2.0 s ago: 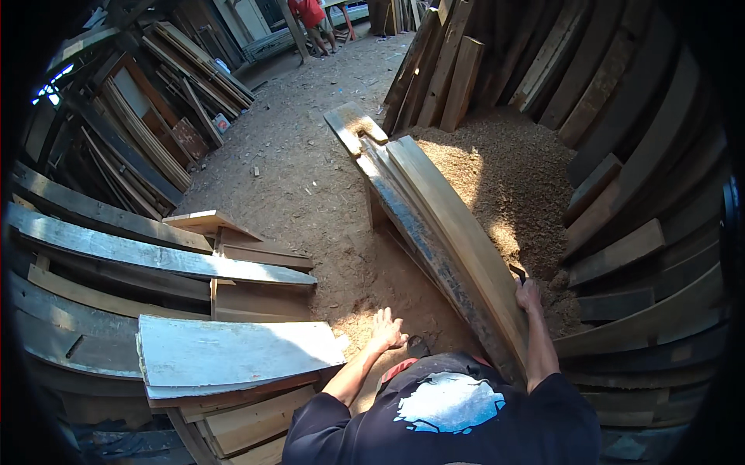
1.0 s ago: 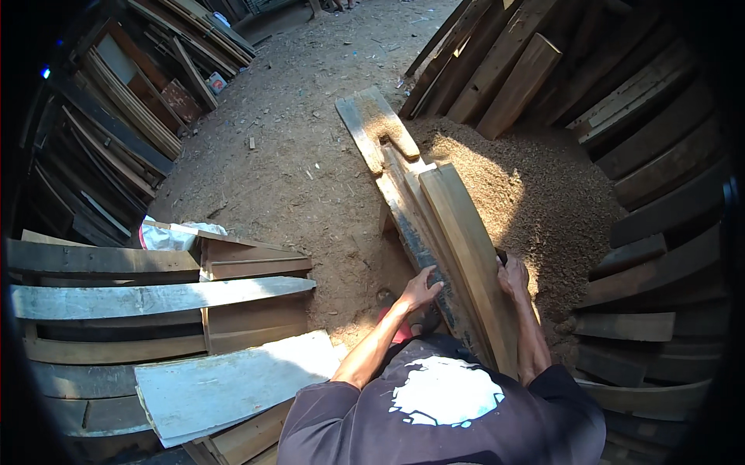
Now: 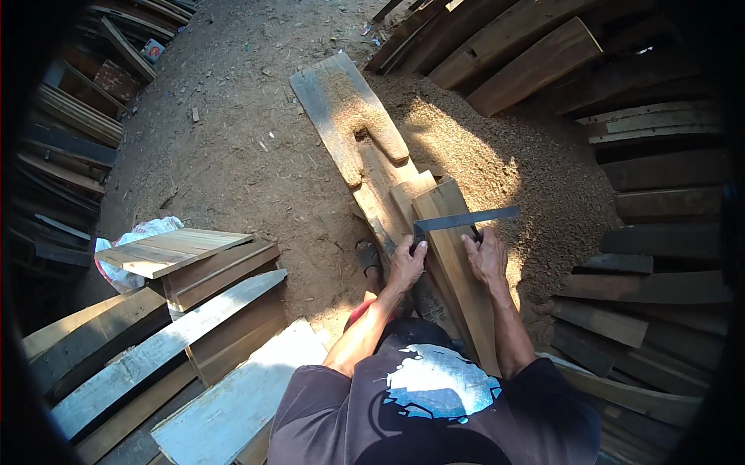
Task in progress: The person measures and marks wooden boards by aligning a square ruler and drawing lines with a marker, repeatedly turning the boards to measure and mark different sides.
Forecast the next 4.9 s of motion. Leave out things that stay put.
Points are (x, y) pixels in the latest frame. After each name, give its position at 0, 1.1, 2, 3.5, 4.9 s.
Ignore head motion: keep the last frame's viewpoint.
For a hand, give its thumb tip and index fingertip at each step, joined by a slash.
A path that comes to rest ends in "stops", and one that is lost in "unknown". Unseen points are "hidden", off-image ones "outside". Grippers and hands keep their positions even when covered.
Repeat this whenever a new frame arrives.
metal try square with black handle: (456, 220) (454, 206) (458, 212) (455, 210) (490, 227)
black marker pen: (476, 232) (479, 238) (478, 216) (476, 213) (466, 257)
long planed wooden board: (466, 273) (466, 273) (466, 273) (466, 273) (448, 281)
left hand: (423, 243)/(420, 246) (426, 230)/(430, 230) (430, 239)/(432, 238) (427, 236)/(427, 251) (416, 187)/(407, 192)
right hand: (468, 237)/(477, 239) (473, 233)/(480, 240) (466, 213)/(471, 220) (462, 211)/(468, 216) (455, 256)/(461, 262)

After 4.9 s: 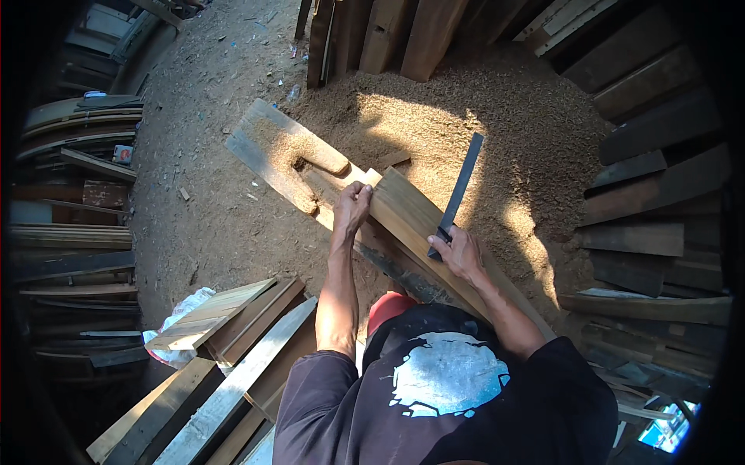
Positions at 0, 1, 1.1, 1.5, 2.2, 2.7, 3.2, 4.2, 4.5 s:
metal try square with black handle: (458, 195) (523, 217) (529, 221) (535, 236) (441, 235) (432, 233) stops
black marker pen: (445, 235) (510, 241) (515, 244) (523, 254) (463, 243) (434, 228) (431, 227) (442, 209) (438, 214)
long planed wooden board: (452, 258) (464, 250) (466, 249) (470, 258) stops
left hand: (370, 188)/(367, 195) (480, 295)/(505, 274) (476, 298)/(502, 277) (477, 303)/(501, 278) (415, 265)/(420, 270) (425, 253)/(426, 247) stops
right hand: (431, 240)/(443, 242) (499, 240)/(504, 251) (503, 244)/(506, 253) (511, 251)/(509, 264) (466, 254)/(456, 245) (439, 236)/(431, 222) (436, 234)/(430, 223) (434, 220)/(434, 212) (427, 223)/(427, 222)

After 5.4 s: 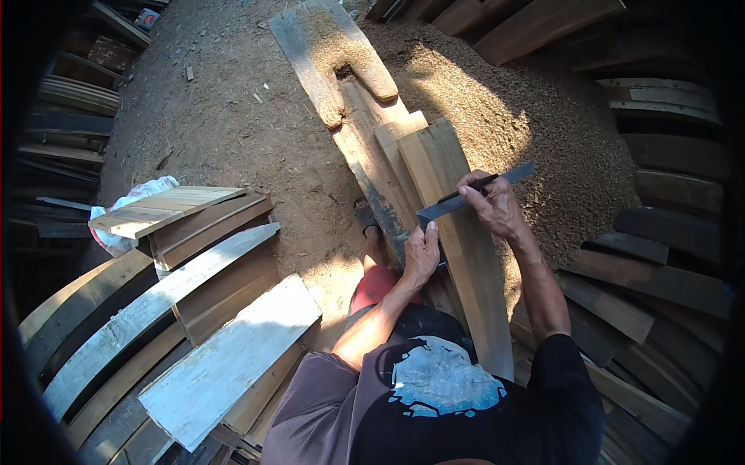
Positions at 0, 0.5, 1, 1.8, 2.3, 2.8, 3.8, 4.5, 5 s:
black marker pen: (477, 184) (466, 191) (460, 204) (458, 202) (481, 184) (479, 184) (466, 191) (478, 191) (479, 186)
right hand: (462, 189)/(462, 193) (471, 199)/(468, 192) (462, 216)/(462, 200) (462, 212)/(462, 198) (468, 193)/(467, 189) (462, 190)/(463, 194) (454, 195)/(452, 197) (464, 194)/(462, 197) (467, 189)/(469, 193)

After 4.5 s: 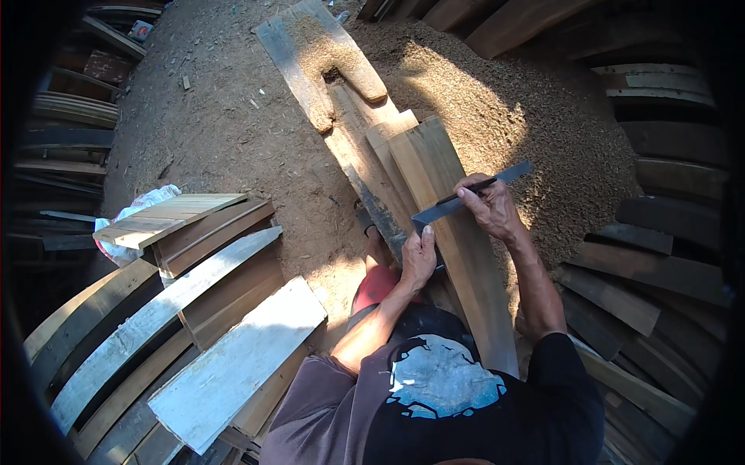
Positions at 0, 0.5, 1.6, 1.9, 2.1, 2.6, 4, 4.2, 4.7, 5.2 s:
metal try square with black handle: (447, 207) (449, 207) (433, 157) (433, 158) (432, 157) (438, 155) (457, 160) (454, 160) (440, 161) (437, 163)
black marker pen: (473, 188) (474, 183) (449, 146) (449, 146) (448, 145) (460, 147) (425, 179) (423, 185) (451, 161) (450, 158)
left hand: (429, 227)/(433, 230) (428, 227)/(434, 225) (408, 178)/(415, 182) (409, 180)/(418, 183) (409, 180)/(418, 183) (407, 182)/(414, 184) (411, 194)/(416, 197) (410, 192)/(417, 192) (413, 185)/(419, 191) (414, 184)/(420, 193)
right hand: (459, 192)/(456, 195) (461, 187)/(463, 190) (453, 157)/(451, 139) (452, 155)/(451, 139) (452, 154)/(450, 139) (461, 151)/(452, 137) (438, 185)/(424, 152) (434, 189)/(420, 164) (450, 169)/(447, 148) (447, 162)/(446, 145)

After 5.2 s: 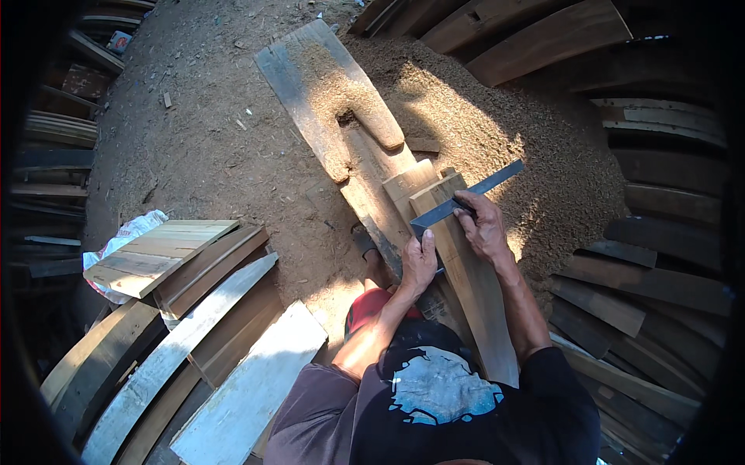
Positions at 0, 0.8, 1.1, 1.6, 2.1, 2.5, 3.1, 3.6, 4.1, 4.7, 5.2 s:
metal try square with black handle: (449, 208) (464, 223) (515, 268) (531, 359) (522, 363) (513, 362) (520, 393) (530, 383) (528, 386) (492, 428) (480, 397)
black marker pen: (463, 207) (465, 256) (515, 275) (524, 350) (517, 363) (510, 365) (519, 395) hidden hidden hidden hidden
long planed wooden board: (483, 282) (483, 282) (498, 326) (497, 347) (500, 353) (497, 357) (511, 374) (520, 406) (519, 403) (511, 400) (508, 396)
left hand: (429, 231)/(432, 237) (450, 259)/(449, 259) (469, 315)/(487, 288) (483, 329)/(501, 321) (481, 342)/(506, 342) (476, 348)/(504, 351) (487, 352)/(502, 346) (484, 337)/(502, 336) (481, 343)/(503, 346) (468, 345)/(488, 355) (462, 343)/(485, 354)
right hand: (461, 211)/(460, 193) (451, 261)/(454, 250) (505, 274)/(496, 280) (521, 349)/(523, 353) (512, 364)/(518, 362) (506, 364)/(508, 366) (518, 391)/(510, 397) (519, 386)/(515, 389) (517, 385)/(512, 387) (497, 423)/(491, 422) (488, 389)/(483, 386)

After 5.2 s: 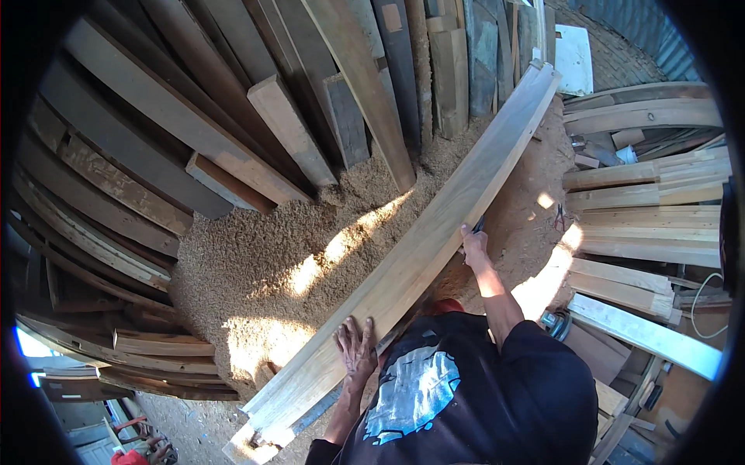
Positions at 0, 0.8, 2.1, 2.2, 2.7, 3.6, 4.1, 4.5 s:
metal try square with black handle: (478, 226) (507, 230) (466, 180) (465, 179) (468, 171) stops
black marker pen: hidden hidden hidden hidden (500, 200) (503, 197) (522, 178) (516, 179)
long planed wooden board: (419, 253) (426, 217) stops
left hand: (368, 345)/(370, 318) (396, 317)/(397, 286) (487, 208)/(468, 177) (490, 214)/(474, 180) (483, 215)/(488, 185) (486, 213)/(487, 185) stops
right hand: (461, 223)/(462, 228) (501, 226)/(507, 229) (491, 203)/(489, 210) (488, 204)/(486, 210) (488, 197)/(485, 197) (495, 193)/(491, 196) (518, 171)/(513, 174) (511, 176)/(510, 179)

